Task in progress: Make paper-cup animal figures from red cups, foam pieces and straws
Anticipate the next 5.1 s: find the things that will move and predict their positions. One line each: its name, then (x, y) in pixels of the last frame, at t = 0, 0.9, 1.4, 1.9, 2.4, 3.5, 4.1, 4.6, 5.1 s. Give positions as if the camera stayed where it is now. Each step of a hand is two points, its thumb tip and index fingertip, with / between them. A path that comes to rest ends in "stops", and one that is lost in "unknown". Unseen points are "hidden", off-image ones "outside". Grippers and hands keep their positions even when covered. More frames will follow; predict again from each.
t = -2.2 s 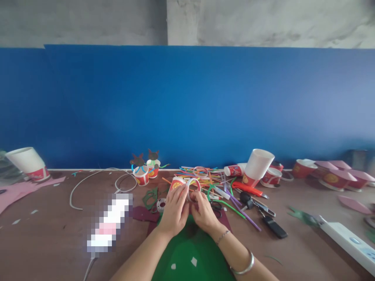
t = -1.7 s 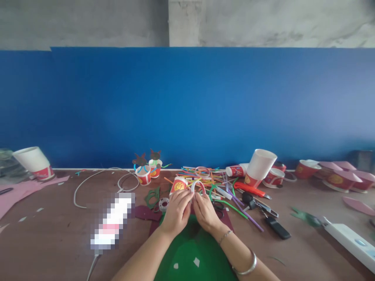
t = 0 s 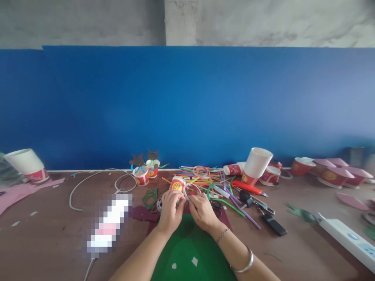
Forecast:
red paper cup with straw arms: (177, 186) (177, 186) (177, 186) (177, 186) (177, 186) (189, 192) (190, 192) (191, 192) (192, 198)
thin white tape roll: (193, 191) (191, 193) (204, 186) (214, 193) (214, 193) hidden hidden hidden hidden
left hand: (183, 200)/(184, 201) (182, 201)/(184, 202) (171, 193)/(173, 193) (179, 197)/(183, 197) (176, 193)/(165, 180) (185, 203)/(182, 185) (188, 204)/(184, 186) (188, 205)/(184, 186) (190, 209)/(186, 189)
right hand: (190, 201)/(189, 207) (190, 201)/(188, 209) (205, 192)/(200, 197) (192, 198)/(190, 193) (192, 196)/(189, 196) (200, 182)/(200, 186) (201, 181)/(202, 184) (201, 180)/(206, 177) (196, 183)/(198, 189)

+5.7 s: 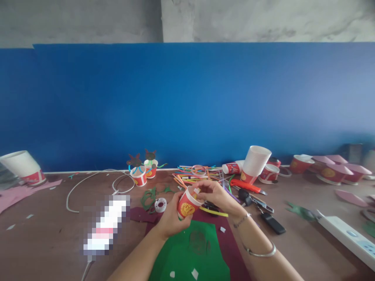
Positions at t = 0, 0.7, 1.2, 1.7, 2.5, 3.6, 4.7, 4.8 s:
red paper cup with straw arms: (189, 203) (183, 191) (184, 193) (186, 194) (187, 194) (184, 192) (171, 186) (172, 186)
left hand: (189, 215)/(187, 193) (181, 199)/(176, 183) (178, 200)/(181, 185) (178, 200)/(182, 186) (180, 201)/(183, 186) (183, 201)/(177, 185) (176, 193)/(163, 182) (177, 193)/(165, 181)
right hand: (196, 196)/(192, 188) (197, 181)/(198, 187) (192, 184)/(195, 194) (195, 186)/(196, 195) (194, 187)/(197, 195) (201, 186)/(201, 192) (205, 239)/(198, 232) (204, 232)/(198, 231)

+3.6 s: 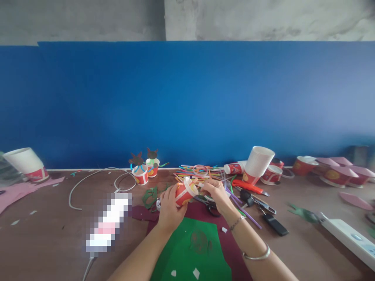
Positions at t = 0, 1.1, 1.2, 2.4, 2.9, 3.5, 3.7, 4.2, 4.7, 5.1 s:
red paper cup with straw arms: (186, 192) (173, 185) (174, 185) (190, 198) (191, 199) (193, 204) stops
dark round foam piece: (199, 242) (199, 243) (199, 242) (200, 182) (203, 183) (208, 186) (209, 188) stops
left hand: (184, 200)/(179, 185) (178, 192)/(165, 181) (179, 193)/(167, 181) (193, 210)/(188, 192) (194, 212)/(189, 194) (196, 217)/(193, 199) (196, 219)/(194, 201) stops
right hand: (203, 186)/(202, 191) (206, 239)/(199, 232) (205, 232)/(199, 231) (203, 182)/(197, 178) (202, 186)/(198, 177) (205, 192)/(198, 181) (207, 194)/(199, 183) (207, 196)/(200, 186) (203, 192)/(202, 190) (204, 193)/(209, 198)

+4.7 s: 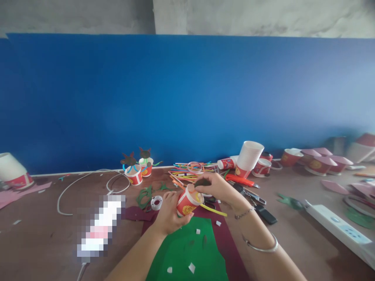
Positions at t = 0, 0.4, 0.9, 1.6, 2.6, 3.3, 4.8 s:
red paper cup with straw arms: (189, 201) (189, 202) (188, 201) (188, 201) (171, 187) (179, 200) (175, 191)
dark round foam piece: (203, 184) (203, 185) (202, 185) (201, 184) (169, 167) (179, 180) hidden
left hand: (191, 214)/(187, 196) (192, 216)/(188, 195) (191, 214)/(187, 194) (191, 214)/(187, 194) (177, 195)/(172, 185) (177, 198)/(174, 184) (181, 202)/(184, 198)
right hand: (197, 189)/(196, 187) (198, 189)/(203, 194) (198, 189)/(202, 194) (195, 186)/(200, 191) (192, 188)/(188, 181) (182, 211)/(180, 206) (189, 200)/(185, 202)

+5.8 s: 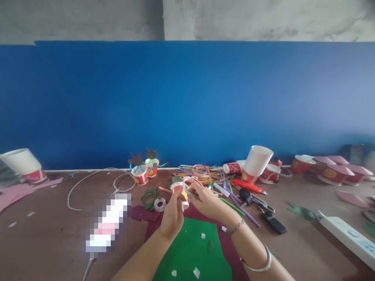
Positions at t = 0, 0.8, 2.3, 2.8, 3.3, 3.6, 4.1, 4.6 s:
small dark green foam cutout: hidden hidden hidden hidden hidden (178, 199) (180, 190) (180, 189)
right hand: (192, 194)/(190, 195) (190, 197)/(186, 198) (188, 190)/(186, 188) (187, 192)/(187, 197) (185, 199)/(181, 190) (188, 193)/(187, 184) (185, 194)/(185, 198) (183, 193)/(185, 198)

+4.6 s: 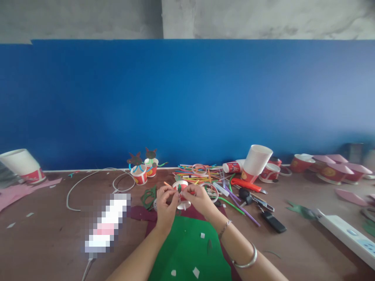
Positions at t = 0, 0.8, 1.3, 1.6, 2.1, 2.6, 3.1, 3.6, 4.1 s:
small dark green foam cutout: (179, 189) (179, 188) (179, 188) (179, 188) (179, 194) (179, 195) (180, 196) stops

